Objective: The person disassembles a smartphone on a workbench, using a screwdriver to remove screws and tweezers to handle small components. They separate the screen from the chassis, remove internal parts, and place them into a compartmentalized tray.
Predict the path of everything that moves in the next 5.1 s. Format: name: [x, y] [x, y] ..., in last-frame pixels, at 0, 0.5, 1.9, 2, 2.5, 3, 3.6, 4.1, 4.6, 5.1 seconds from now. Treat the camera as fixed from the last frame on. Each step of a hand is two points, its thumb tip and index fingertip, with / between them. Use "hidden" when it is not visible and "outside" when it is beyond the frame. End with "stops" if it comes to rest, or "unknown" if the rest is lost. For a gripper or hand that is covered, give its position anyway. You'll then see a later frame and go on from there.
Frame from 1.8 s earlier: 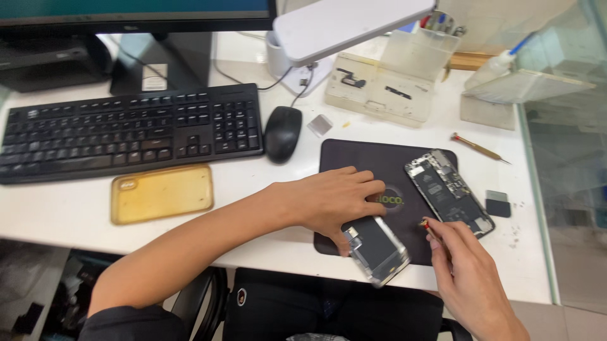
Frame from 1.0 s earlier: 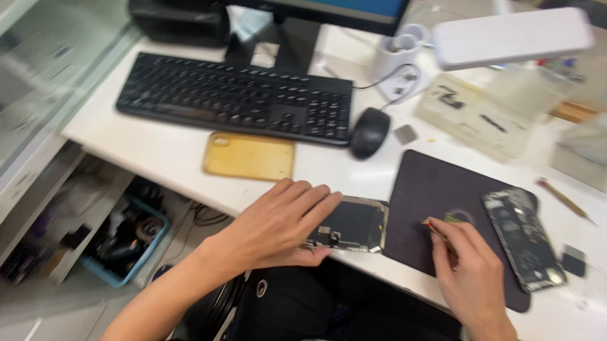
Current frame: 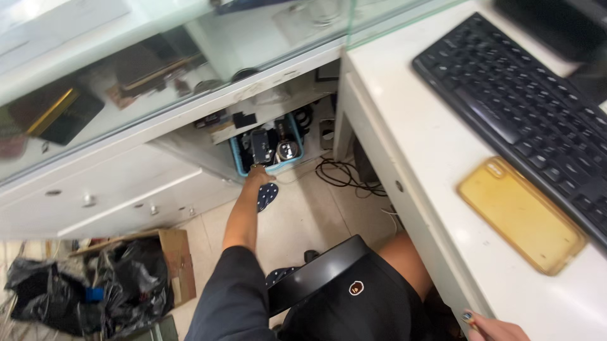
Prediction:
gold screwdriver with red collar: [472, 323] hidden outside outside outside outside outside outside outside outside
left hand: [286, 178]/[266, 167] [335, 199]/[335, 184] outside outside outside outside outside outside outside outside
right hand: [466, 316]/[462, 300] outside outside outside outside outside outside outside outside outside

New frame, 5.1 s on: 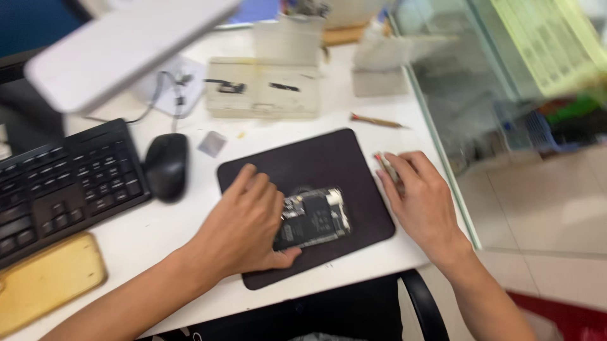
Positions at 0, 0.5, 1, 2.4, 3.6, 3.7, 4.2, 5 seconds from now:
open phone chassis with battery: [303, 221] [315, 215] [326, 219] stops
left hand: [299, 256]/[260, 206] [314, 246]/[295, 183] [389, 321]/[397, 280] [384, 307]/[391, 273] [383, 302]/[388, 268] [379, 300]/[385, 265] [369, 298]/[374, 263] [351, 286]/[355, 252]
right hand: [379, 174]/[384, 157] [464, 250]/[465, 244] [423, 237]/[422, 234] [398, 239]/[403, 235] [411, 234]/[414, 230] [408, 238]/[412, 235] [409, 238]/[406, 232] [430, 238]/[424, 237]

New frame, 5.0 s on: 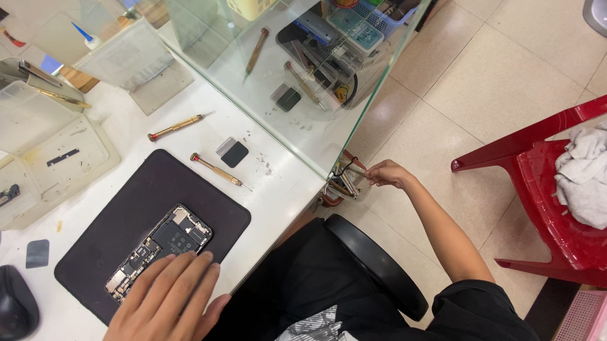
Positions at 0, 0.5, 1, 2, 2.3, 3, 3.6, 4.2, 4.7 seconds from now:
open phone chassis with battery: [159, 254] [159, 254] [158, 257] [147, 267] [143, 270] [145, 271] [148, 270] [146, 277] [150, 276]
brass screwdriver with dark cap: [361, 174] hidden hidden [282, 204] [111, 215] [113, 229] [107, 235] [86, 261] [66, 285]
left hand: [225, 296]/[211, 266] [218, 291]/[204, 263] [159, 271]/[127, 237] [148, 313]/[97, 267] [143, 317]/[85, 269] [148, 316]/[83, 262] [151, 317]/[85, 263] [147, 321]/[77, 264] [147, 318]/[84, 266]
right hand: [367, 174]/[364, 175] [361, 180]/[358, 181] [358, 179]/[359, 173] [286, 173]/[280, 173] [108, 222]/[95, 187] [123, 242]/[85, 207] [120, 246]/[78, 214] [80, 288]/[58, 284] [79, 284]/[47, 275]

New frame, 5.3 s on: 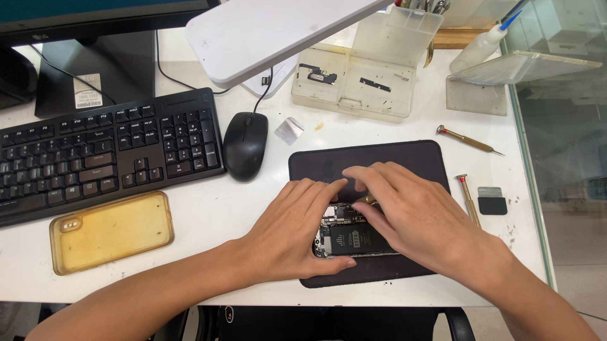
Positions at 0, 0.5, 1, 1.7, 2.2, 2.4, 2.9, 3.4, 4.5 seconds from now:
open phone chassis with battery: [360, 232] [368, 229] [372, 227] [372, 227] [372, 227] [370, 225] [368, 229] [368, 231] [375, 228]
brass screwdriver with dark cap: [367, 201] [382, 184] [434, 161] [469, 140] [445, 165] [409, 183] [397, 185] hidden [413, 186]
left hand: [349, 268]/[342, 183] [349, 228]/[349, 194] [357, 173]/[351, 166] [355, 69]/[348, 69] [355, 164]/[350, 145] [346, 237]/[346, 194] [344, 238]/[347, 204] [345, 239]/[348, 203] [362, 214]/[367, 189]
right hand: [357, 212]/[348, 173] [375, 200]/[371, 153] [419, 170]/[433, 123] [449, 145]/[473, 98] [431, 175]/[439, 125] [399, 199]/[393, 160] [389, 201]/[381, 166] [373, 205]/[391, 199] [398, 202]/[392, 147]

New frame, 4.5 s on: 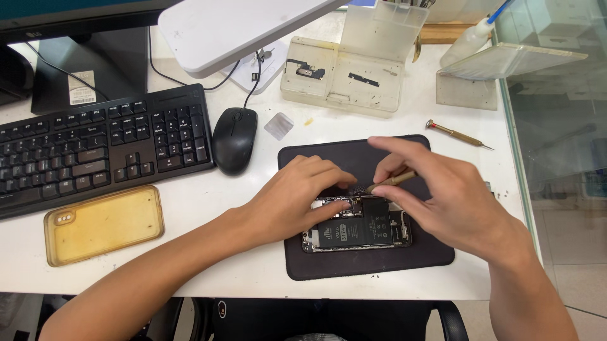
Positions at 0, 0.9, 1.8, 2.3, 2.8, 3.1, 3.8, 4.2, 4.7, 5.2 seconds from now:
open phone chassis with battery: [357, 224] [368, 223] [368, 223] [348, 227] [346, 227] [342, 232] [340, 233] [343, 232] [349, 232] [348, 232]
brass screwdriver with dark cap: [393, 181] [455, 144] [439, 155] [349, 188] [344, 186] hidden hidden hidden hidden hidden
left hand: [345, 210]/[351, 185] [353, 60]/[351, 64] [337, 116]/[331, 105] [314, 205]/[318, 197] [311, 208]/[316, 200] [312, 209]/[315, 199] [309, 212]/[315, 204] stops
right hand: [379, 198]/[372, 143] [428, 150]/[458, 92] [418, 160]/[441, 105] [337, 198]/[334, 162] [332, 197]/[329, 163] [316, 209]/[330, 199] [317, 207]/[308, 191] [329, 208]/[311, 183] [322, 206]/[314, 167] [326, 210]/[308, 173]

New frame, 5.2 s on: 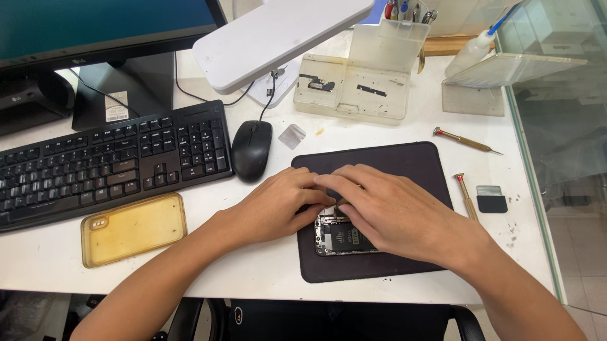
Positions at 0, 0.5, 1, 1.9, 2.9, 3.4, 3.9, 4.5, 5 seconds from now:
open phone chassis with battery: [358, 235] [366, 231] [369, 230] [369, 230] [355, 230] [352, 232] [353, 233] [349, 236] [344, 232]
brass screwdriver with dark cap: hidden [359, 195] [385, 183] [453, 141] [358, 225] [356, 223] [355, 225] [384, 214] [393, 212]
left hand: [321, 212]/[329, 208] [325, 213]/[332, 202] [340, 203]/[337, 196] [350, 79]/[350, 76] [316, 266]/[328, 193] stops
right hand: [337, 212]/[320, 177] [350, 208]/[334, 173] [373, 196]/[362, 156] [429, 147]/[438, 105] [348, 223]/[340, 211] [352, 225]/[339, 214] [349, 226]/[338, 216] [354, 224]/[338, 212] [357, 230]/[347, 215]

